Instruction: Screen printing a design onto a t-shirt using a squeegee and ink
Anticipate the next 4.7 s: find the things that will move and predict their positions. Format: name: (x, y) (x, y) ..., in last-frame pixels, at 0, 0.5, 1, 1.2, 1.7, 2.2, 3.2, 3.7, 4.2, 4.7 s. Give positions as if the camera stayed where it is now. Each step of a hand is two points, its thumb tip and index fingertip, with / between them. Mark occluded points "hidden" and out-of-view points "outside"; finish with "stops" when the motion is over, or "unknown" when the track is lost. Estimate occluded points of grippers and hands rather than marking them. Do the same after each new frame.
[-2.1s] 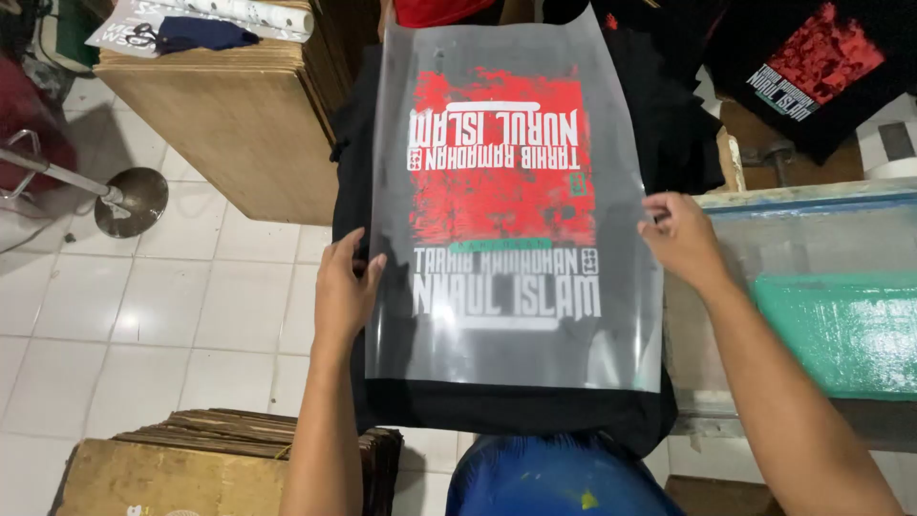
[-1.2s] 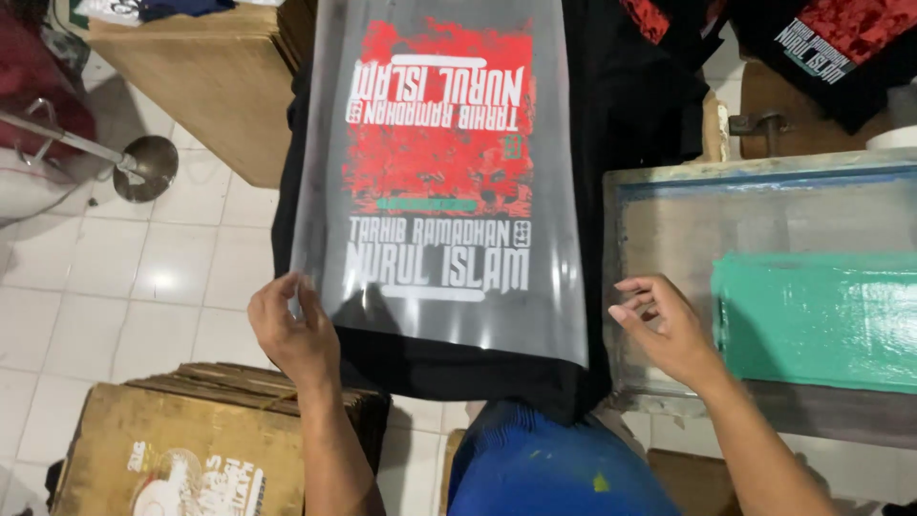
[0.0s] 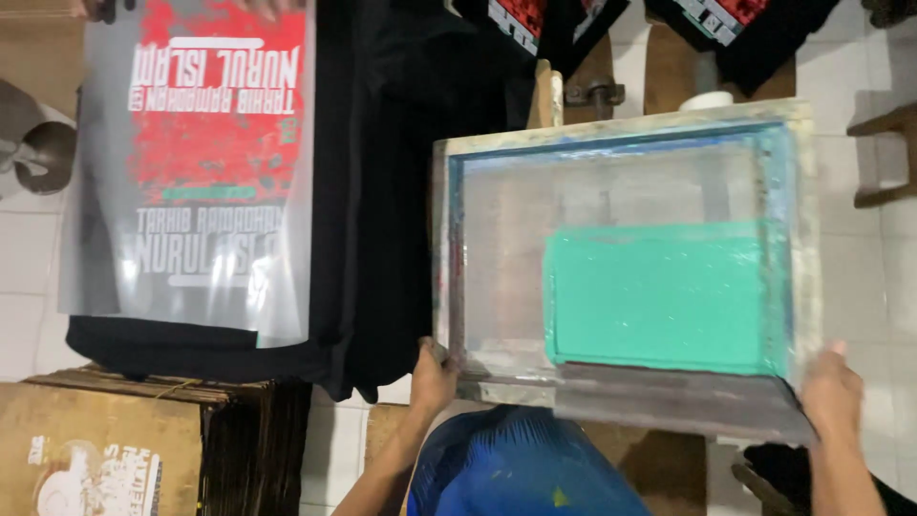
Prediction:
wooden screen printing frame: (625, 265) (513, 215) (289, 116) (124, 102) (170, 125) (175, 151) (233, 164) (216, 167) (216, 164) (234, 167)
dark wooden squeegee: (681, 403) (681, 403) (681, 403) (681, 403) (681, 403) (681, 403) (366, 314) (375, 174) (381, 172) (365, 267)
left hand: (454, 357)/(439, 345) (389, 352)/(391, 312) outside outside outside/(4, 220) (18, 232)/(30, 241) (52, 234)/(45, 255) (40, 231)/(25, 256) stops

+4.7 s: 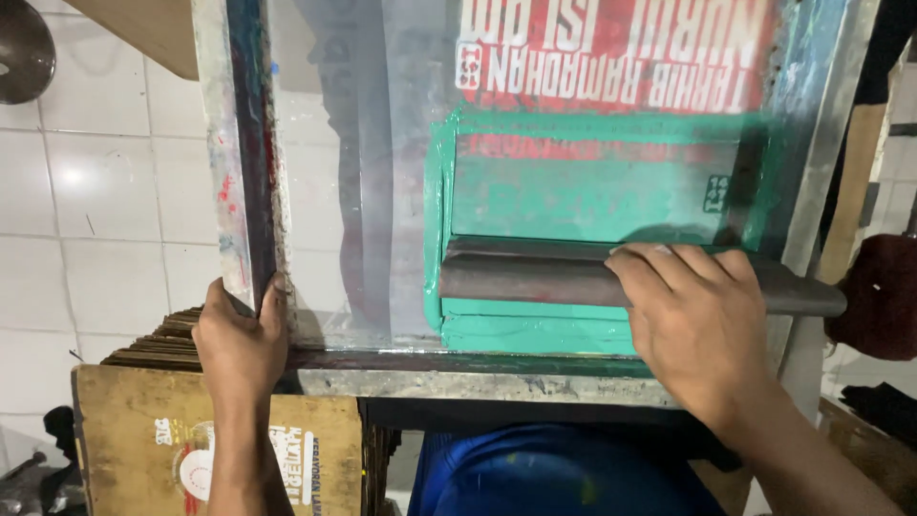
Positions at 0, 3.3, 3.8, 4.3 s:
wooden screen printing frame: (523, 165) outside (519, 198) (489, 169)
dark wooden squeegee: (639, 280) (585, 397) stops
left hand: (276, 279)/(251, 306) (650, 512)/(591, 422) (259, 314)/(255, 315) (249, 291)/(247, 301)

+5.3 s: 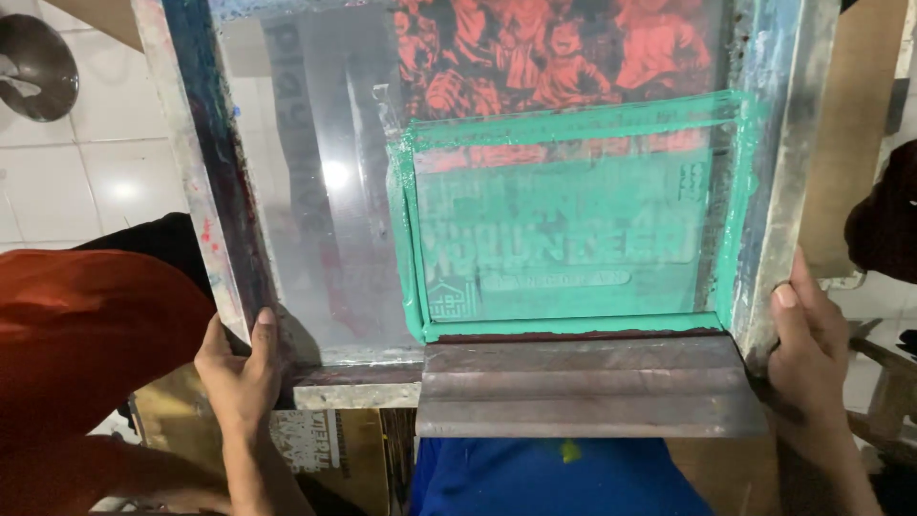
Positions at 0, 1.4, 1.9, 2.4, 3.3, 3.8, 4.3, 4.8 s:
wooden screen printing frame: (487, 165) (493, 175) (476, 167) (452, 167) (448, 155) (454, 160) (492, 163) (487, 167)
left hand: (262, 312)/(256, 300) (269, 311)/(256, 307) (268, 310)/(257, 310) (259, 309)/(244, 317) unknown
right hand: (785, 291)/(803, 253) (791, 294)/(810, 256) (786, 294)/(801, 251) (789, 281)/(798, 234) (790, 187)/(809, 131) (791, 193)/(810, 144) (804, 190)/(820, 140) (804, 189)/(818, 141)

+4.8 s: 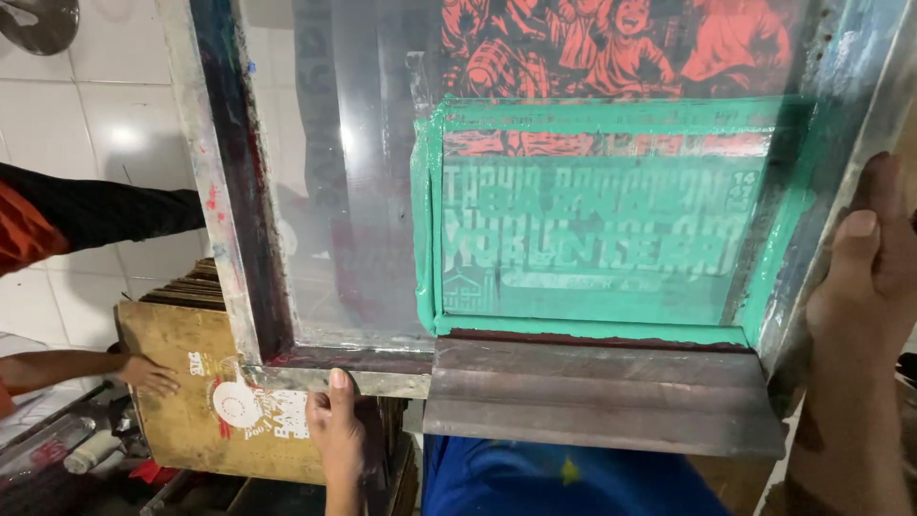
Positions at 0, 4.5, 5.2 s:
wooden screen printing frame: (523, 158) (484, 157) (528, 150)
right hand: (867, 218)/(890, 167) (848, 215)/(884, 166) (875, 207)/(902, 159)

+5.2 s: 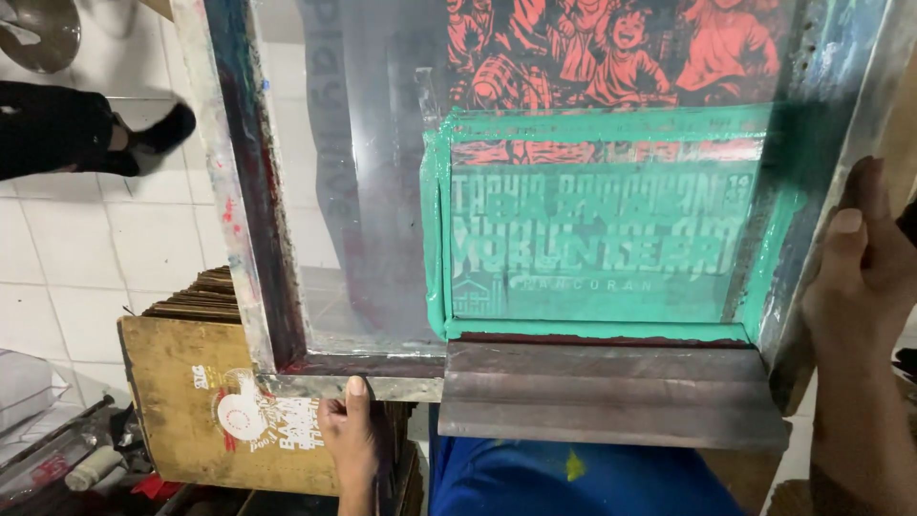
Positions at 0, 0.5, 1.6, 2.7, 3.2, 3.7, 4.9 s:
wooden screen printing frame: (523, 165) (500, 161) (476, 158) (482, 175) (478, 173) (515, 162) (510, 170)
dark wooden squeegee: (610, 394) (610, 394) (610, 394) (610, 394) (597, 394) (609, 397) (627, 377)
left hand: (354, 384)/(346, 416) (365, 376)/(342, 399) (387, 361)/(382, 387) (389, 371)/(380, 393) (392, 373)/(390, 396) (395, 374)/(393, 383) (401, 375)/(393, 374)
right hand: (851, 213)/(874, 167) (846, 213)/(874, 162) (833, 194)/(888, 149) (845, 220)/outside (574, 464)/(575, 405) (587, 432)/(570, 395) (632, 393)/(606, 361)

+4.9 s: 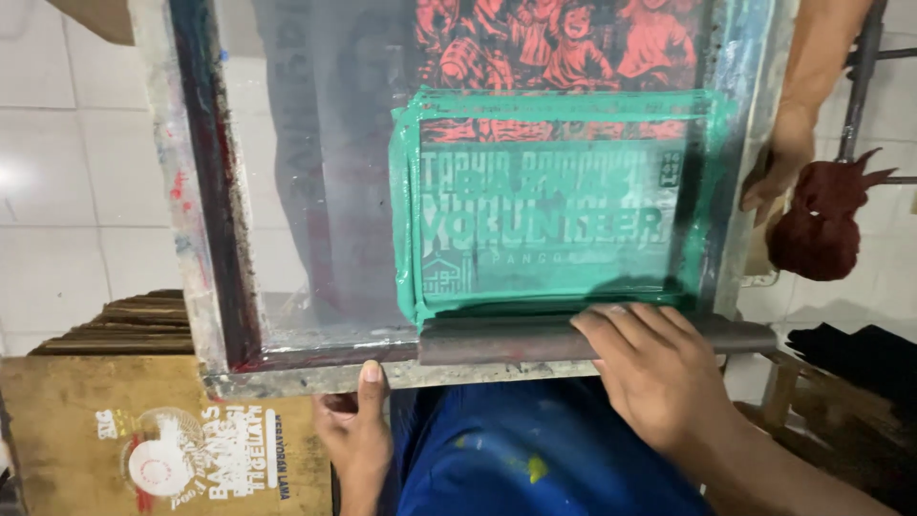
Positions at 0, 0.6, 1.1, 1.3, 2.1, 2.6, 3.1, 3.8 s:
wooden screen printing frame: (470, 158) (440, 153) (451, 161) (462, 166) (480, 160) (476, 154) (474, 156) (480, 161)
dark wooden squeegee: (595, 338) (583, 341) (583, 335) (599, 248) (625, 124) (600, 312) (617, 163) (589, 348)
left hand: (369, 368)/(359, 370) (358, 367)/(353, 387) (362, 371)/(358, 384) (365, 372)/(360, 402) (371, 373)/(355, 377) (371, 373)/(360, 384) (368, 375)/(360, 382) (365, 367)/(354, 370)
right hand: (602, 347)/(577, 322) (601, 344)/(578, 319) (598, 333)/(573, 308) (598, 251)/(581, 226) (618, 125)/(594, 105) (601, 309)/(568, 295) (629, 171)/(590, 141) (583, 344)/(566, 340)

